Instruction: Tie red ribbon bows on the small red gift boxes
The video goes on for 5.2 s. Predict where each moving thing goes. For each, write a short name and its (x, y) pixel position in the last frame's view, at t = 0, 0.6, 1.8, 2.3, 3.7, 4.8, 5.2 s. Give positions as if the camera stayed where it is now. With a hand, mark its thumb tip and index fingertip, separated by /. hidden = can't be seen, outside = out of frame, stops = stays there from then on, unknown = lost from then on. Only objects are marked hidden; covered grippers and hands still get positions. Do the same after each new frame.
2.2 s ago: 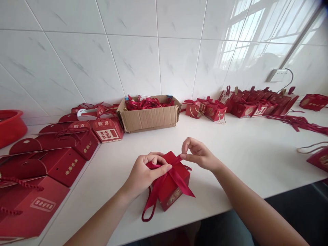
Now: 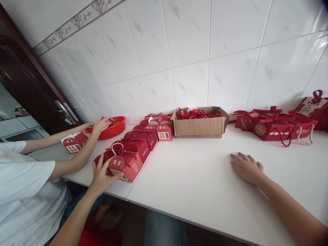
red gift box with cream double-happiness label: (126, 166) (126, 167) (175, 171) (174, 141) (176, 137) stops
red gift box with gold emblem: (101, 161) (104, 162) (150, 159) (157, 138) stops
red gift box with gold emblem: (138, 148) (138, 148) (138, 148) (138, 148) hidden (165, 162) (214, 168)
red gift box with gold emblem: (120, 144) (120, 144) (120, 144) (120, 144) hidden (147, 161) (191, 158)
left hand: (123, 169)/(114, 158) (109, 165)/(98, 154) (170, 182)/(165, 159) (174, 148)/(169, 135) unknown
right hand: (233, 161)/(231, 156) (233, 160)/(231, 155) (233, 160)/(231, 155) (233, 160)/(231, 155) (232, 161)/(231, 156) (232, 162)/(231, 156) (235, 149)/(223, 147)

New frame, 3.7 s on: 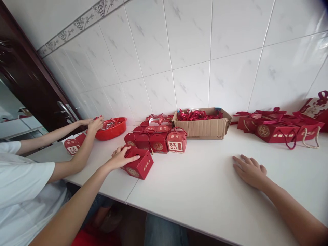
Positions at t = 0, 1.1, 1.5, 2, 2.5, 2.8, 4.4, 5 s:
red gift box with gold emblem: hidden (167, 165) (217, 171) (229, 167) (232, 147) (222, 151) (215, 156) (215, 156)
red gift box with gold emblem: hidden (148, 163) (193, 161) (194, 139) stops
red satin ribbon: hidden hidden hidden hidden hidden (196, 106) (235, 205) (222, 161)
red satin ribbon: hidden hidden hidden hidden hidden hidden (228, 205) (201, 194)
right hand: (235, 163)/(233, 158) (235, 165)/(233, 158) (238, 152)/(226, 150) (236, 175)/(229, 141) (234, 146)/(245, 138) (230, 150)/(230, 140) (247, 206)/(228, 221) (302, 182)/(310, 207)

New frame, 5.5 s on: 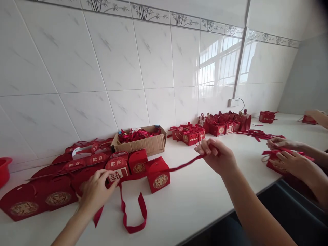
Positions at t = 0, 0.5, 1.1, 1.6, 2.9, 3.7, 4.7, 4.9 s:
red gift box with gold emblem: (158, 174) (158, 174) (155, 178) (154, 182) (152, 186) (150, 188) (152, 192) (152, 193)
red satin ribbon: (182, 166) (199, 173) (179, 179) (179, 185) (171, 179) (150, 164) (166, 194) (166, 194)
red satin ribbon: (131, 227) (132, 241) stops
left hand: (119, 177)/(115, 175) (156, 182)/(155, 166) (151, 177)/(153, 167) (151, 182)/(153, 172) (148, 168)/(151, 166) (143, 182)/(141, 177) (137, 180)/(140, 174) (136, 178)/(140, 175)
right hand: (210, 138)/(216, 154) (191, 126)/(189, 129) (165, 165)/(168, 161) (165, 167)/(167, 164) (158, 163)/(153, 164) (169, 124)/(168, 128) (142, 172)/(145, 180) (142, 174)/(143, 182)

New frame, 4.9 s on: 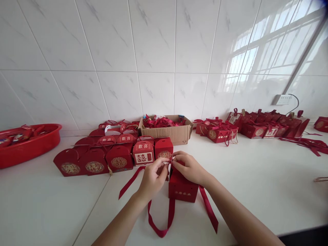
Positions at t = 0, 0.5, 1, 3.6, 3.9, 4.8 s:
red gift box with gold emblem: (183, 184) (183, 182) (184, 180) (187, 178) stops
red satin ribbon: (202, 191) (190, 167) (200, 174) (209, 172) (205, 171) (206, 170)
left hand: (168, 165)/(170, 163) (154, 168)/(154, 169) (162, 161)/(163, 159) unknown
right hand: (173, 161)/(174, 170) (197, 158)/(192, 158) (204, 181)/(202, 186) (223, 182)/(218, 181) (219, 186)/(216, 179) (216, 184)/(214, 173)

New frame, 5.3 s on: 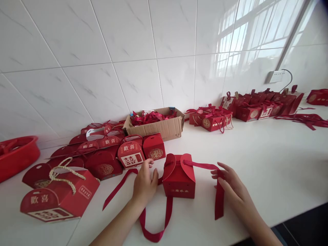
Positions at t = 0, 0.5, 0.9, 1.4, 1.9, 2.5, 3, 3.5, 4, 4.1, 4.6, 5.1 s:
red satin ribbon: (200, 165) (202, 169) (199, 179) (199, 179) (199, 179) (199, 179) (192, 148) (193, 154) (194, 158) (194, 159) (192, 161) (188, 165)
left hand: (155, 169)/(154, 163) (156, 168)/(157, 164) (156, 169)/(156, 164) (158, 171)/(159, 166) (161, 176)/(163, 172) (166, 166)/(166, 164) (160, 156)/(160, 160) (167, 165)/(164, 165) (157, 165)/(161, 170) (156, 164)/(161, 169) (157, 162)/(161, 168) (158, 168)/(160, 171)
right hand: (219, 177)/(216, 164) (223, 173)/(218, 168) (220, 175)/(220, 180) (219, 176)/(220, 181) (216, 179)/(213, 182) (203, 166)/(192, 178) (199, 139)/(200, 145) (205, 146)/(207, 147) (210, 153)/(215, 155) (210, 154)/(215, 156) (209, 155)/(215, 159) (201, 160)/(206, 163)

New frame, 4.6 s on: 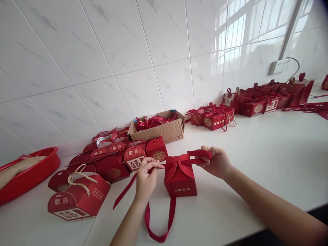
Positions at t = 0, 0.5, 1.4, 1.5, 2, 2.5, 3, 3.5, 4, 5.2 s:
red satin ribbon: (191, 161) (187, 165) (187, 162) (187, 163) (186, 162) (186, 162) (187, 162) (186, 161) (186, 161) (176, 163)
left hand: (159, 164)/(163, 169) (161, 169)/(162, 171) (167, 164)/(164, 179) (167, 164)/(164, 179) (168, 165)/(166, 179) (167, 164)/(168, 180) (167, 164)/(167, 180) (168, 164)/(168, 179) (168, 164)/(169, 179) (160, 161)/(152, 175)
right hand: (207, 154)/(212, 158) (200, 160)/(205, 162) (192, 152)/(197, 160) (190, 155)/(194, 161) (189, 158)/(192, 162) stops

